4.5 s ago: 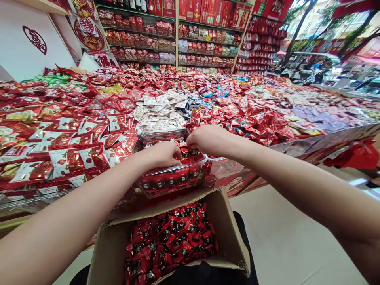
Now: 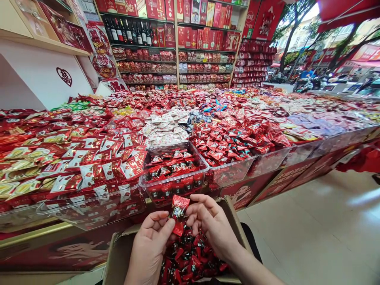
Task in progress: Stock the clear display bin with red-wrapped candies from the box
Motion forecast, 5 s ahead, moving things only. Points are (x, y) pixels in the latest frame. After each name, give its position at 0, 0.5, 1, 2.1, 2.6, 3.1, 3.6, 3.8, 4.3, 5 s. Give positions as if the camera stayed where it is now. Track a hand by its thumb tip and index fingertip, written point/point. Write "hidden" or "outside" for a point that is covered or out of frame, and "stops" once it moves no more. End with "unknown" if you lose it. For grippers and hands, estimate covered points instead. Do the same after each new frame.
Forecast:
red and black wrapped candy: hidden hidden hidden hidden hidden (185, 234) (184, 228) (183, 228) (175, 202) hidden
left hand: (175, 222)/(168, 215) (176, 227)/(168, 221) (128, 234)/(129, 226) (127, 238)/(128, 231) (127, 236)/(128, 230) (182, 251)/(177, 225) (183, 235)/(179, 215) (180, 235)/(174, 215) (155, 239)/(154, 213) (134, 234)/(135, 227)
right hand: (194, 209)/(189, 201) (183, 236)/(174, 228) (188, 157)/(186, 158) (187, 220)/(180, 230) (205, 253)/(198, 242) (184, 240)/(184, 236) (187, 211)/(186, 227) (187, 219)/(185, 214) (187, 213)/(181, 211) (195, 163)/(199, 165)

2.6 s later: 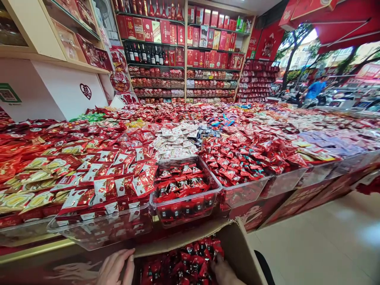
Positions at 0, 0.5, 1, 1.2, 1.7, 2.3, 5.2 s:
red and black wrapped candy: hidden (197, 261) (198, 255) (197, 255) (192, 225) hidden hidden
left hand: (133, 258)/(134, 249) (193, 284)/(187, 249) (198, 265)/(190, 238) (194, 264)/(185, 237) (168, 268)/(165, 235) (140, 255)/(142, 247) unknown
right hand: (215, 284)/(207, 269) (196, 269)/(196, 264) (202, 235)/(200, 255) (202, 245)/(198, 238) (205, 240)/(198, 237) (207, 179)/(211, 181) (206, 231)/(205, 235)

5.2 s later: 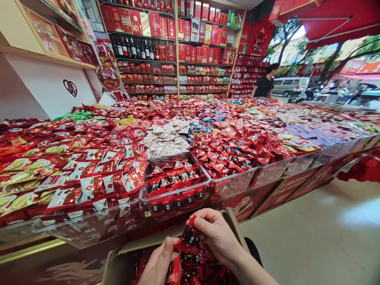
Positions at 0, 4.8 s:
right hand: (193, 222)/(192, 226) (157, 174)/(157, 170)

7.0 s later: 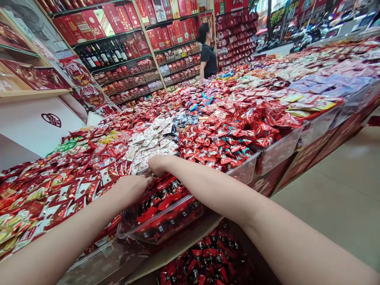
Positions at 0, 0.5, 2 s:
left hand: (148, 190)/(154, 183) (145, 196)/(156, 183) (108, 259)/(119, 221)
right hand: (162, 176)/(157, 172) (161, 176)/(158, 171) (142, 267)/(110, 282)

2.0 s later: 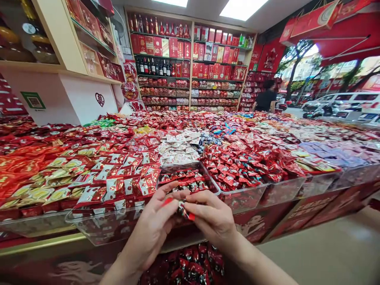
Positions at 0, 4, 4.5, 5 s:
right hand: (193, 213)/(182, 208) (197, 233)/(195, 237) unknown

